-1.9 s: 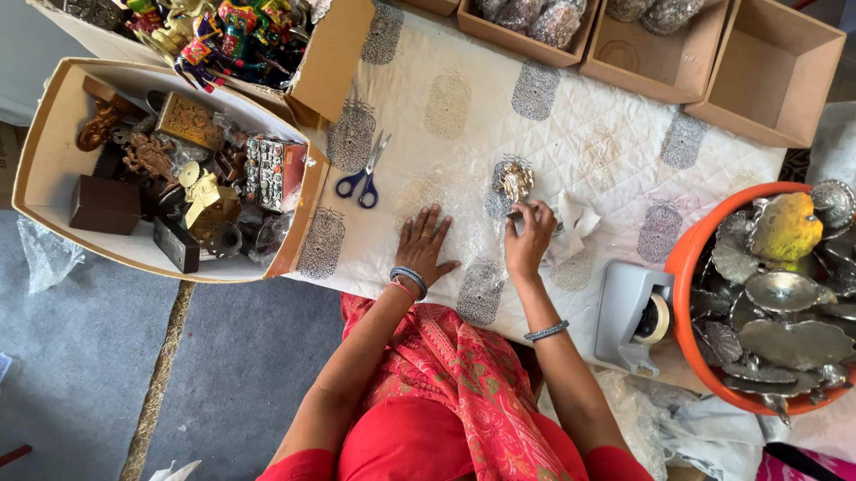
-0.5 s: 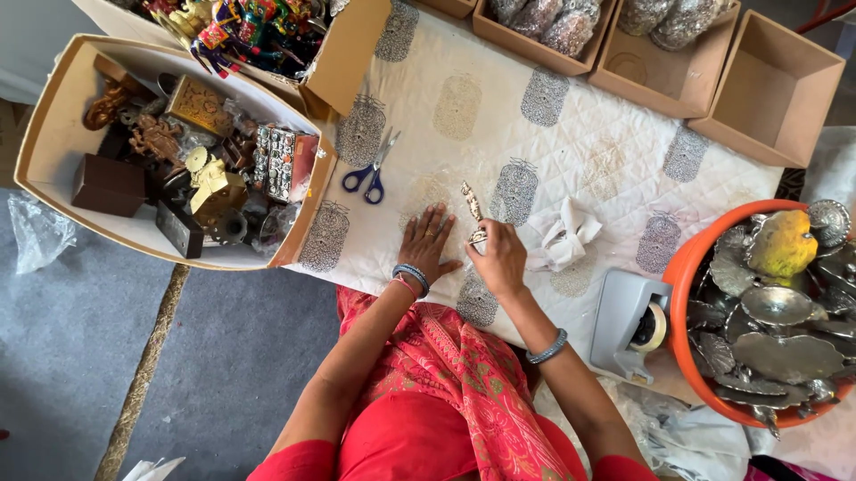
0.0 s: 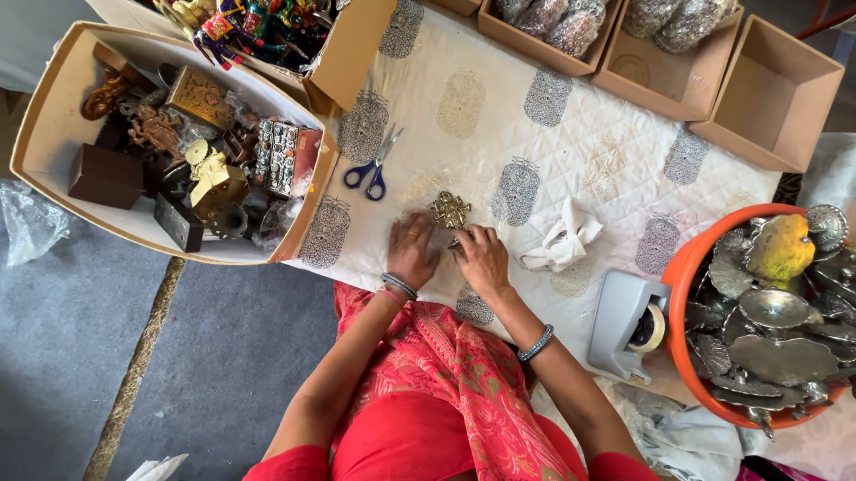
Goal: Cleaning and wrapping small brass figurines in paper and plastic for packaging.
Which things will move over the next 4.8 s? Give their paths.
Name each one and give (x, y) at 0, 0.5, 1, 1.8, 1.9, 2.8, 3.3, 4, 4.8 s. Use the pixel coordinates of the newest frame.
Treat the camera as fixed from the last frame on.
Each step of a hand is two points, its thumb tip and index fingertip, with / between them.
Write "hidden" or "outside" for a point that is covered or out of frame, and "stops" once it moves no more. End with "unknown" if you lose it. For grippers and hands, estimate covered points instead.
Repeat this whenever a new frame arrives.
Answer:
left hand: (438, 252)/(432, 220) (425, 210)/(396, 182) (431, 195)/(400, 178) (463, 229)/(465, 220) (466, 235)/(466, 225) (427, 223)/(419, 214) (436, 227)/(427, 230) (452, 242)/(454, 219) (449, 255)/(458, 225)
right hand: (454, 253)/(456, 232) (484, 242)/(470, 227) (478, 176)/(499, 148) (469, 240)/(467, 228) (470, 244)/(468, 230) (460, 218)/(464, 215) (457, 222)/(497, 188) (466, 231)/(463, 213) (461, 219)/(470, 217)

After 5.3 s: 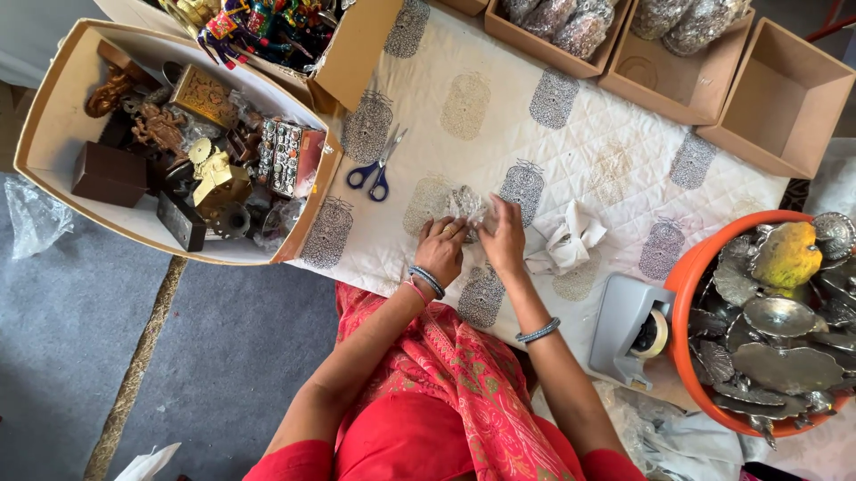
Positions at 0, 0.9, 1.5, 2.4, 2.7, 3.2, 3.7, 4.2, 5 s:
left hand: (456, 248)/(467, 225) (456, 232)/(462, 210) (457, 237)/(463, 220) (454, 229)/(446, 225) (452, 226)/(455, 221) (446, 242)/(442, 220) (431, 231)/(433, 217) (462, 238)/(461, 220) (464, 248)/(463, 232)
right hand: (481, 225)/(492, 196) (483, 215)/(488, 212) (469, 220)/(472, 215) (467, 227)/(462, 210) (469, 226)/(462, 209) (464, 225)/(462, 210) (465, 223)/(463, 208) (468, 222)/(467, 211) (457, 202)/(467, 203)

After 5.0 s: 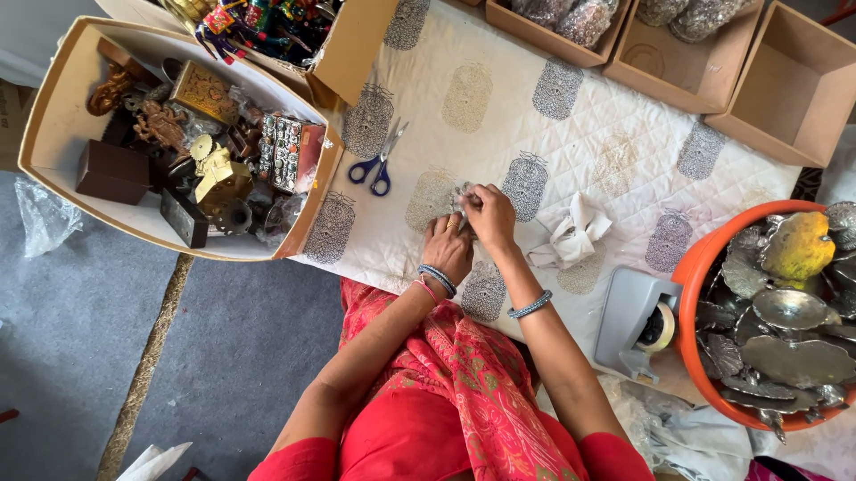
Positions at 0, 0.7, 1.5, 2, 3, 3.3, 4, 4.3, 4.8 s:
clear plastic wrapping sheet: (463, 204) (467, 208) (466, 205) (473, 210) (460, 220) stops
left hand: (467, 245)/(467, 229) (463, 246)/(467, 220) (462, 246)/(463, 208) (458, 244)/(460, 217) stops
right hand: (460, 198)/(470, 198) (478, 217)/(478, 199) (472, 209)/(474, 207) (481, 208)/(485, 191) (548, 297)/(548, 289) (651, 371)/(656, 364) (638, 372)/(641, 369) (660, 388)/(654, 395) (626, 395)/(622, 398)

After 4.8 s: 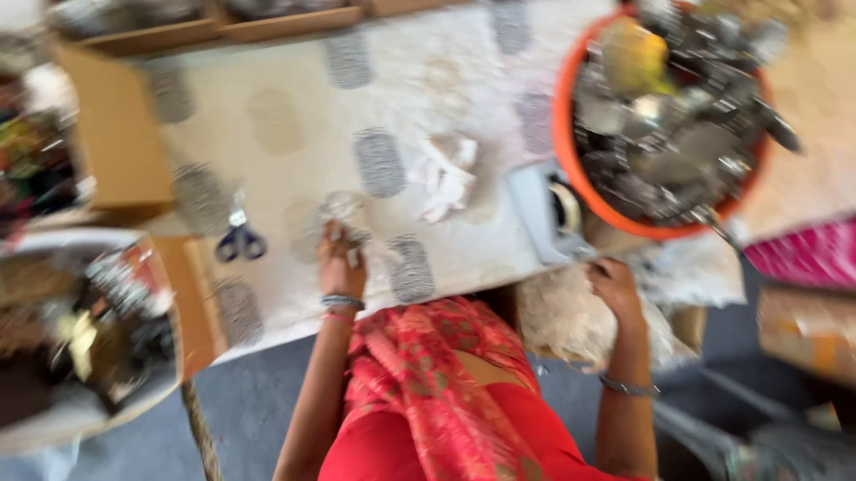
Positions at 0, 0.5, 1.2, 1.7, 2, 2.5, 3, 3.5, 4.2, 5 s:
left hand: (356, 251)/(343, 226) (360, 258)/(344, 233) (362, 253)/(346, 226) (357, 254)/(344, 227) (358, 254)/(345, 227) (357, 255)/(346, 228) (359, 252)/(341, 230) (355, 237)/(344, 216) (360, 238)/(352, 211) (357, 230)/(352, 208)
right hand: (589, 268)/(588, 272) (493, 245)/(504, 247) (340, 215)/(347, 210) (355, 216)/(363, 211) (352, 215)/(361, 214) (366, 220)/(390, 215) (377, 220)/(375, 213) (372, 209)/(363, 192) (398, 227)/(390, 218) (584, 247)/(587, 242)

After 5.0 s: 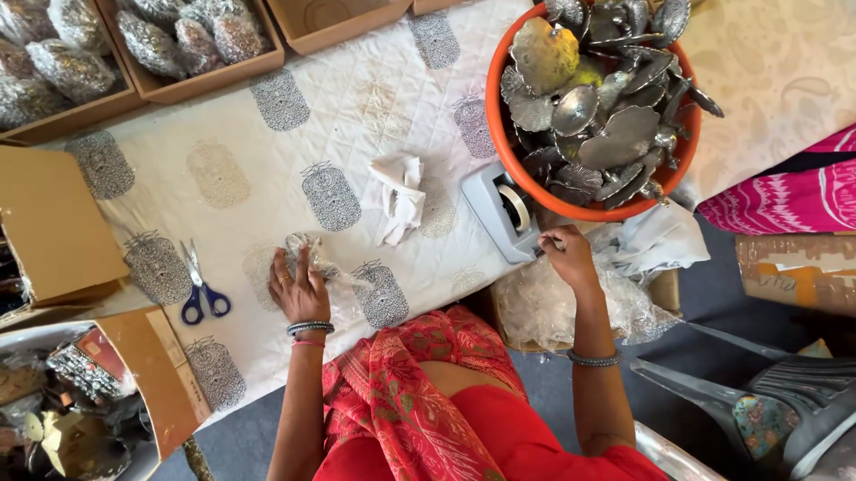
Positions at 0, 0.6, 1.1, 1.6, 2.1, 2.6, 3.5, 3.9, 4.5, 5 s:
small brass figurine: (306, 255) (306, 253) (305, 257) (297, 270) (292, 272) (287, 269) (291, 266) (294, 266) (299, 274) (299, 274)
left hand: (313, 267)/(304, 246) (311, 268)/(304, 245) (311, 270)/(303, 247) (318, 273)/(303, 250) (322, 276)/(306, 253) (323, 269)/(301, 250) (324, 266)/(305, 250) (323, 265)/(297, 250) (311, 271)/(284, 261) (332, 294)/(318, 284)
right hand: (540, 240)/(543, 234) (556, 240)/(556, 238) (550, 258)/(548, 259) (564, 283)/(565, 283) (323, 228)/(329, 232) (320, 231)/(325, 235) (321, 240)/(331, 245) (337, 238)/(341, 232) (345, 228)/(340, 220) (367, 277)/(364, 262)

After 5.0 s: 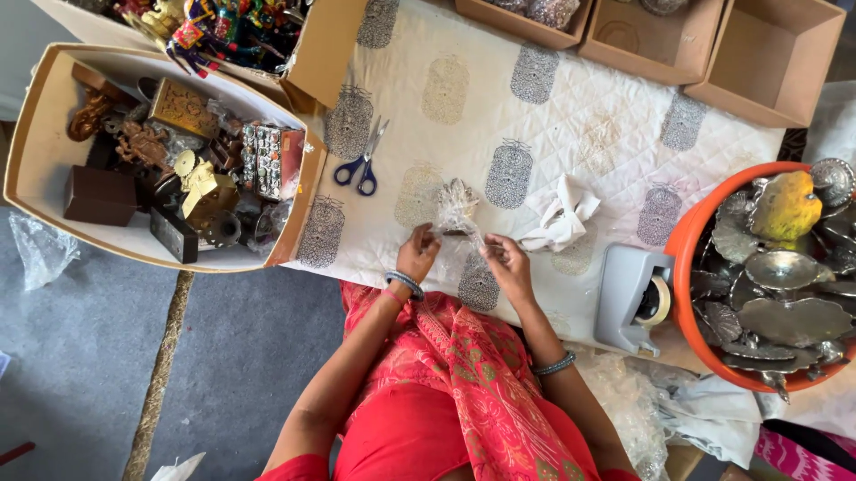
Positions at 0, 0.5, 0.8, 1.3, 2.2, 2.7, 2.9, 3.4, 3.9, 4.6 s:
small brass figurine: (456, 207) (456, 207) (456, 207) (456, 207) (458, 196) (456, 196) (455, 194) (454, 196) (464, 227) (474, 221)
clear plastic wrapping sheet: (457, 216) (454, 215) (454, 216) (451, 212) (457, 197) (456, 196) (455, 195) (453, 194) (464, 228) (473, 222)
left hand: (437, 241)/(430, 225) (444, 243)/(444, 238) (441, 242)/(445, 235) (437, 242)/(439, 231) (452, 234)/(443, 212) (451, 226)/(443, 215) (449, 222)/(442, 215) (452, 206)/(445, 204) (459, 227)/(451, 223) (468, 220)/(457, 218)
right hand: (483, 249)/(486, 236) (462, 281)/(456, 244) (465, 246)/(465, 232) (459, 241)/(464, 234) (464, 223)/(474, 217) (466, 223)/(469, 206) (463, 227)/(462, 218) (469, 212)/(465, 197) (472, 223)/(472, 210) (481, 217)/(483, 212)

